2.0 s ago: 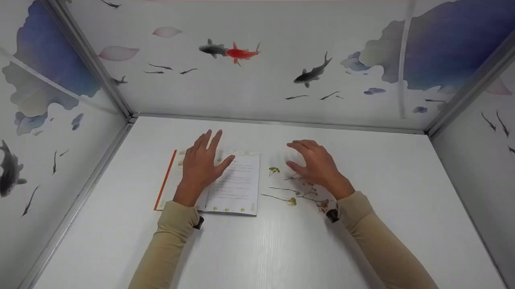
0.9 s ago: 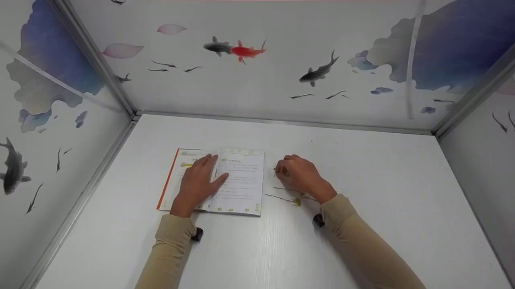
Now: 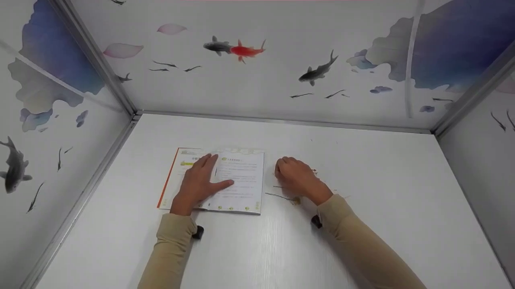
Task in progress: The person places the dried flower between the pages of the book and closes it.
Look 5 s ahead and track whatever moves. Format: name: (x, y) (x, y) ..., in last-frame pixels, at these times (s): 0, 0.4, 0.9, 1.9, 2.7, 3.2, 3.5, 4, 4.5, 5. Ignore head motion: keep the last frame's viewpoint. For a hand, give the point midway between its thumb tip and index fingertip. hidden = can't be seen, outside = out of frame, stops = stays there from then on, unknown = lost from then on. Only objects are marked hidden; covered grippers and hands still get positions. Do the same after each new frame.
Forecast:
left hand: (229, 168) (230, 170) (230, 170) (229, 170) (231, 170) (258, 197) (261, 199) (260, 190) (256, 188) (255, 191)
right hand: (282, 173) (270, 169) (250, 174) (262, 162) (263, 163) (263, 164) (263, 163) (264, 163) (267, 160) (262, 165)

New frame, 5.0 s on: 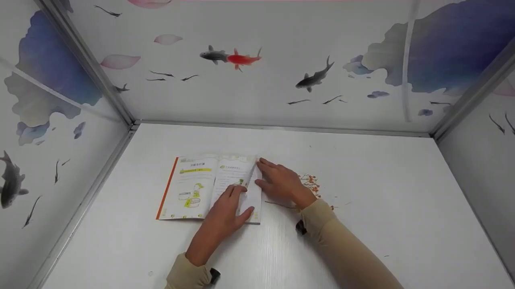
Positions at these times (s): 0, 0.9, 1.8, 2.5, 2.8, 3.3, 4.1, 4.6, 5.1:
orange dried flower sprig: (309, 181) (309, 181) (309, 181) (309, 181) (309, 181) (305, 183) (299, 186) (299, 188) (289, 186)
left hand: (254, 199) (199, 175) (182, 189) (237, 183) stops
right hand: (261, 172) (261, 172) (261, 172) (262, 171) (261, 172) (282, 176) (303, 186) stops

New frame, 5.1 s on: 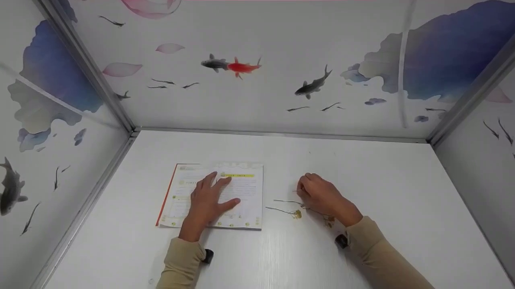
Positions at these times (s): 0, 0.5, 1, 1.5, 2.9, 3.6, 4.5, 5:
orange dried flower sprig: (289, 191) (279, 189) (248, 192) (240, 192) (251, 190) (251, 190) (251, 188) (247, 184)
left hand: (238, 190) (238, 190) (238, 190) (239, 190) (239, 190) (241, 192) (260, 206) (260, 203)
right hand: (303, 192) (284, 189) (256, 190) (247, 187) (269, 169) (267, 174) stops

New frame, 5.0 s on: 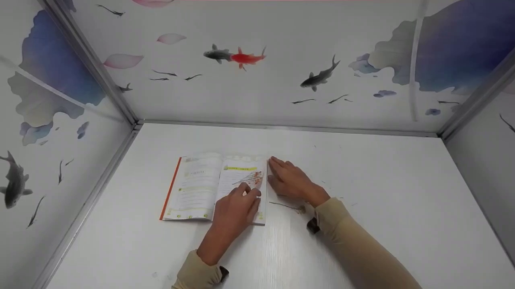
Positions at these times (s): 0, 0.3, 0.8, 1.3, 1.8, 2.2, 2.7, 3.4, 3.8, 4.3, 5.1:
orange dried flower sprig: (251, 179) (249, 178) (233, 175) hidden hidden hidden hidden hidden hidden hidden hidden
left hand: (264, 198) (262, 201) (249, 193) (224, 185) (196, 189) (186, 194) (191, 196) (237, 186) stops

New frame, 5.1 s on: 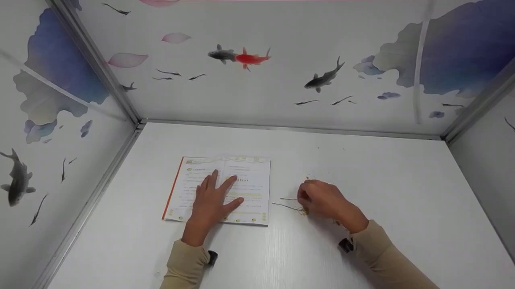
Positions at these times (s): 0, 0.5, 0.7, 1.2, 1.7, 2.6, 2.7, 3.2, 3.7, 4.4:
thin dried stem with small bud: (293, 199) (292, 199) (292, 198) (284, 191) (255, 187) (245, 186) (250, 186) (250, 186) (250, 186) (260, 188)
right hand: (305, 201) (307, 199) (307, 199) (299, 193) (267, 183) (257, 181) (262, 177) (271, 171) stops

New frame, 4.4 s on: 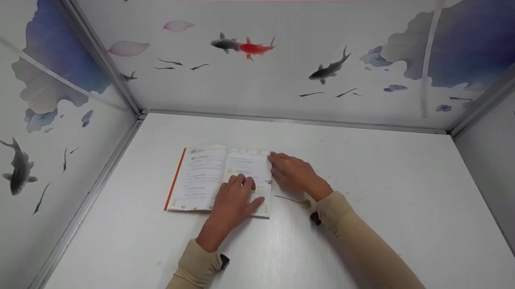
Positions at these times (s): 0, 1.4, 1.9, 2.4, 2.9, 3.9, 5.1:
thin dried stem with small bud: (262, 181) (251, 173) hidden hidden hidden hidden hidden
left hand: (261, 194) (262, 188) (252, 190) (217, 178) (197, 184) (221, 187) (238, 189)
right hand: (273, 165) (276, 162) (270, 167) (270, 167) (270, 167) (270, 167) (290, 191)

